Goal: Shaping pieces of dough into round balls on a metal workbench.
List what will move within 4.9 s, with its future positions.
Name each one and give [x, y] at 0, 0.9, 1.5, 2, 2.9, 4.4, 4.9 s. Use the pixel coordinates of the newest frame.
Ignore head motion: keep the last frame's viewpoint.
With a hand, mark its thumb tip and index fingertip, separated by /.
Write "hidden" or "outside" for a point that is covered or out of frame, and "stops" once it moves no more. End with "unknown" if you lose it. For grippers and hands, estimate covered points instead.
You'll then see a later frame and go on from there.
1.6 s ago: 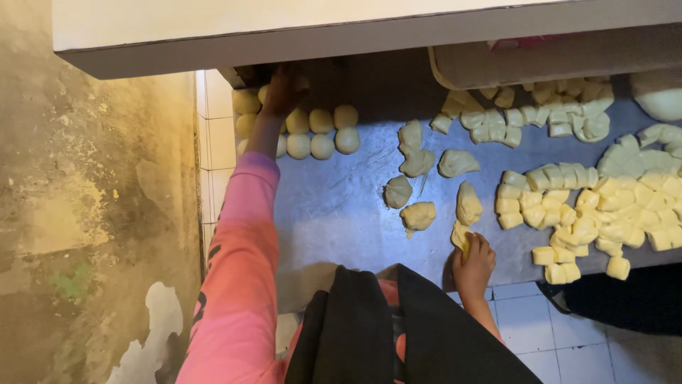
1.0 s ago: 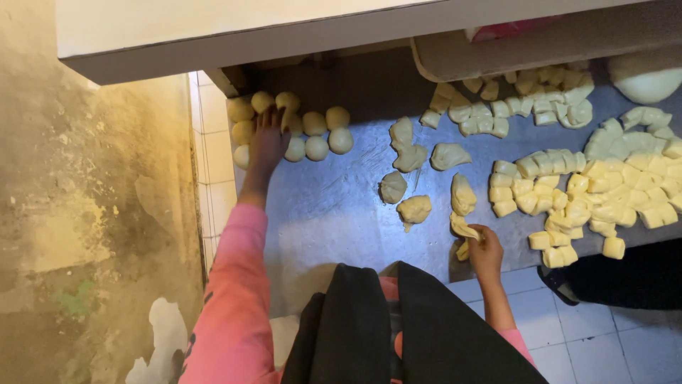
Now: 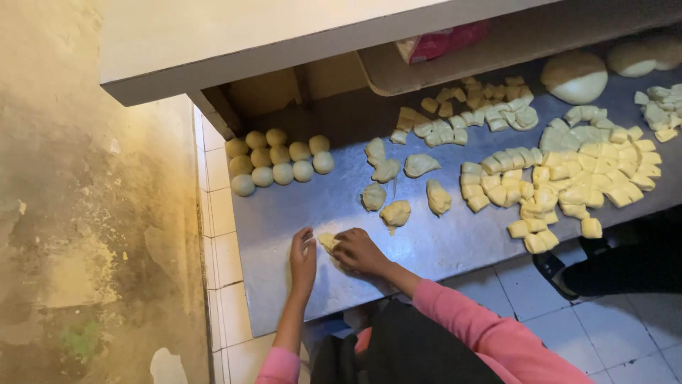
pale yellow dough piece: [329, 242] [335, 242] [360, 273] [319, 244] [312, 237] [354, 251] [308, 266]
left hand: [312, 239]/[308, 227] [322, 231]/[334, 225] [352, 259]/[360, 254] [309, 238]/[318, 230] [304, 231]/[310, 224] [348, 238]/[356, 235] [296, 261]/[305, 248]
right hand: [336, 262]/[330, 248] [329, 236]/[331, 232] [358, 267]/[355, 261] [315, 235]/[316, 235] [308, 234]/[305, 229] [354, 245]/[350, 242] [308, 259]/[309, 260]

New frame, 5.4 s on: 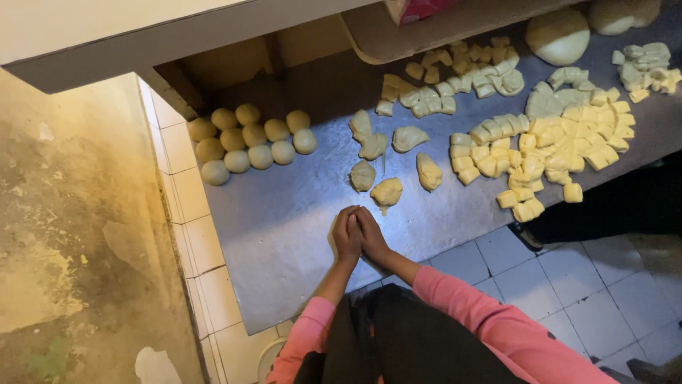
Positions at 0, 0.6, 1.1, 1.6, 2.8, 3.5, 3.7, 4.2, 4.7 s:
pale yellow dough piece: [355, 226] [337, 277] [329, 221] [359, 256] [320, 245] [331, 228] [322, 256] [331, 227] [334, 241]
left hand: [352, 217]/[356, 211] [324, 267]/[330, 255] [317, 213]/[328, 205] [348, 244]/[354, 238] [309, 238]/[315, 226] [324, 223]/[330, 215] [310, 251]/[317, 238] [325, 219]/[332, 214] [323, 240]/[314, 225]
right hand: [350, 221]/[349, 218] [330, 279]/[329, 269] [324, 215]/[325, 211] [352, 254]/[352, 244] [311, 238]/[314, 234] [323, 224]/[327, 224] [314, 251]/[317, 247] [329, 226]/[327, 221] [373, 201]/[372, 194]

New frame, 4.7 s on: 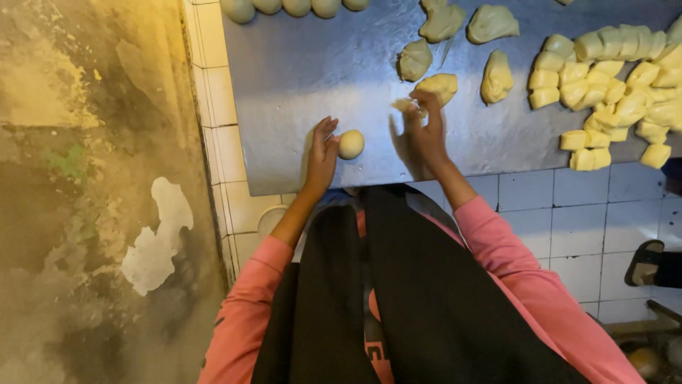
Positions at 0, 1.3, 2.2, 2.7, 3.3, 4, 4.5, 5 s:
pale yellow dough piece: [350, 144] outside outside stops
pale yellow dough piece: [497, 77] [493, 62] [361, 163] [362, 178] [380, 155] [378, 153] [380, 172] [355, 174]
left hand: [337, 140]/[331, 120] outside [295, 126]/[300, 105] [359, 152]/[364, 138] [371, 134]/[378, 133] [303, 155]/[313, 151] [292, 155]/[301, 149] [289, 148]/[299, 142]
right hand: [409, 109]/[409, 100] [479, 82]/[495, 58] [358, 181]/[360, 162] [347, 191]/[342, 165] [366, 165]/[369, 137] [365, 167]/[370, 146] [373, 185]/[368, 175] [341, 184]/[339, 172]

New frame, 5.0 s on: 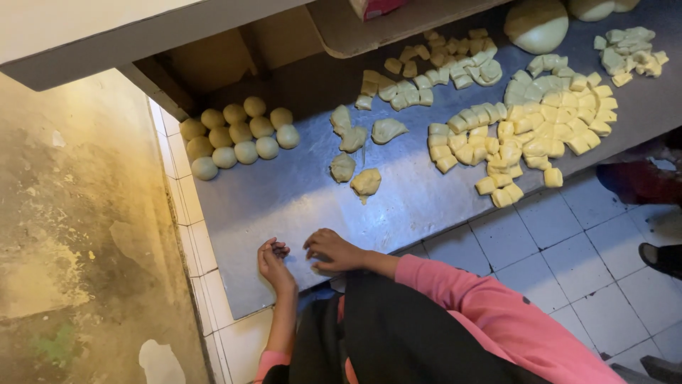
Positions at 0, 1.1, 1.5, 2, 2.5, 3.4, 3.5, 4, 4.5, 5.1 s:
pale yellow dough piece: [322, 250] [311, 233] [343, 226] [339, 247] [327, 243] [324, 214] [315, 235] [324, 226] [326, 217] [355, 209]
left hand: [267, 246]/[274, 240] [265, 249]/[272, 241] [265, 249]/[273, 242] [263, 251]/[271, 244] [266, 250]/[273, 243] [273, 245]/[281, 239] [282, 239]/[290, 234] [278, 245]/[286, 239] [278, 243]/[286, 238] [351, 198]/[357, 197]
right hand: [314, 263]/[310, 252] [302, 243]/[299, 235] [337, 241]/[330, 230] [341, 263]/[328, 255] [321, 259]/[312, 247] [317, 231]/[316, 217] [311, 247]/[307, 233] [315, 239]/[314, 228] [312, 228]/[314, 218] [350, 213]/[349, 199]

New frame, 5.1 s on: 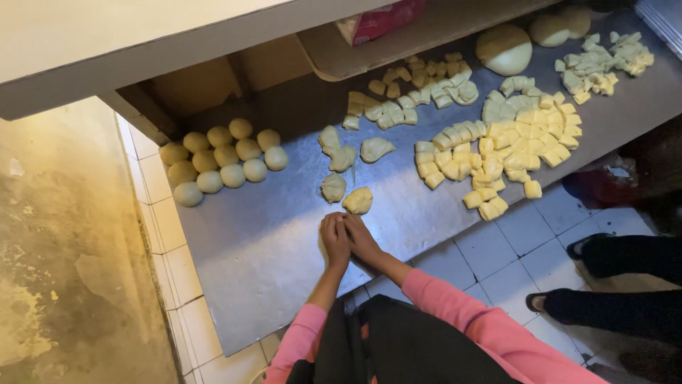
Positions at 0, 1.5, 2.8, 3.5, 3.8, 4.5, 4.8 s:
pale yellow dough piece: [343, 230] [308, 266] [336, 261] [309, 275] [343, 258] [321, 279] [342, 247]
left hand: [339, 219]/[344, 218] [294, 260]/[302, 248] [319, 252]/[331, 244] [294, 270]/[302, 257] [331, 244]/[338, 241] [317, 275]/[311, 261] [345, 242]/[341, 235]
right hand: [338, 234]/[337, 220] [302, 265]/[299, 260] [329, 262]/[326, 254] [298, 277]/[299, 269] [334, 261]/[333, 247] [313, 282]/[312, 273] [334, 251]/[334, 243]

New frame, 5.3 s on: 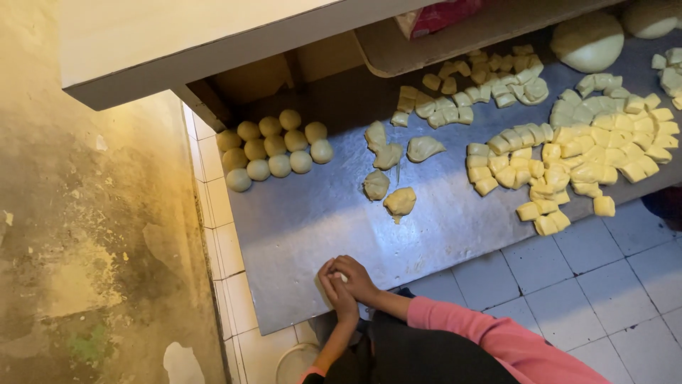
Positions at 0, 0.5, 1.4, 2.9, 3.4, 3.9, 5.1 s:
pale yellow dough piece: [340, 276] [362, 243] [365, 241] [306, 116] stops
lumpy yellow dough piece: [400, 201] [400, 201] [393, 193] [411, 176] [350, 251] [362, 257] [383, 251]
left hand: [336, 273]/[333, 260] [361, 233]/[362, 227] [368, 256]/[371, 239] [350, 215]/[340, 190] [326, 259]/[318, 244] [362, 241]/[368, 239] [387, 241]/[390, 236]
right hand: [332, 276]/[332, 269] [358, 239]/[359, 235] [399, 211]/[404, 183] [414, 191]/[411, 170] [345, 247]/[339, 224] [357, 254]/[356, 253] [373, 250]/[370, 247]

